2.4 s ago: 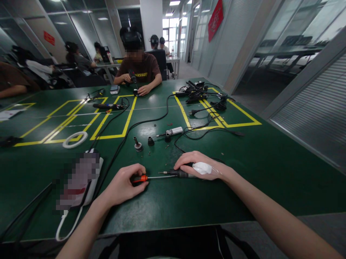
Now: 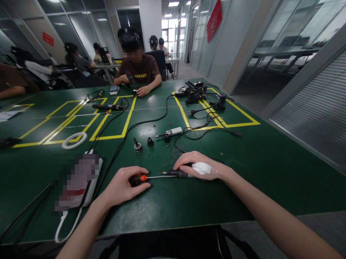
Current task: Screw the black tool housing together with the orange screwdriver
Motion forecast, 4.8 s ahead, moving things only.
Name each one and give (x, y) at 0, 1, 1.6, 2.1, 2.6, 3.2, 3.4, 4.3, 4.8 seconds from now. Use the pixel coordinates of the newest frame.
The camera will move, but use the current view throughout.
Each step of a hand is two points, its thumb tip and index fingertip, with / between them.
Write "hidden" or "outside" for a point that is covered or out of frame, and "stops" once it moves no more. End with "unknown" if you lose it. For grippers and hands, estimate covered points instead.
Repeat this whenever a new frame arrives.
left hand: (148, 183)/(148, 178) (147, 180)/(144, 182) (148, 180)/(146, 180) (147, 178)/(146, 182) (145, 180)/(140, 182) (148, 180)/(144, 181) stops

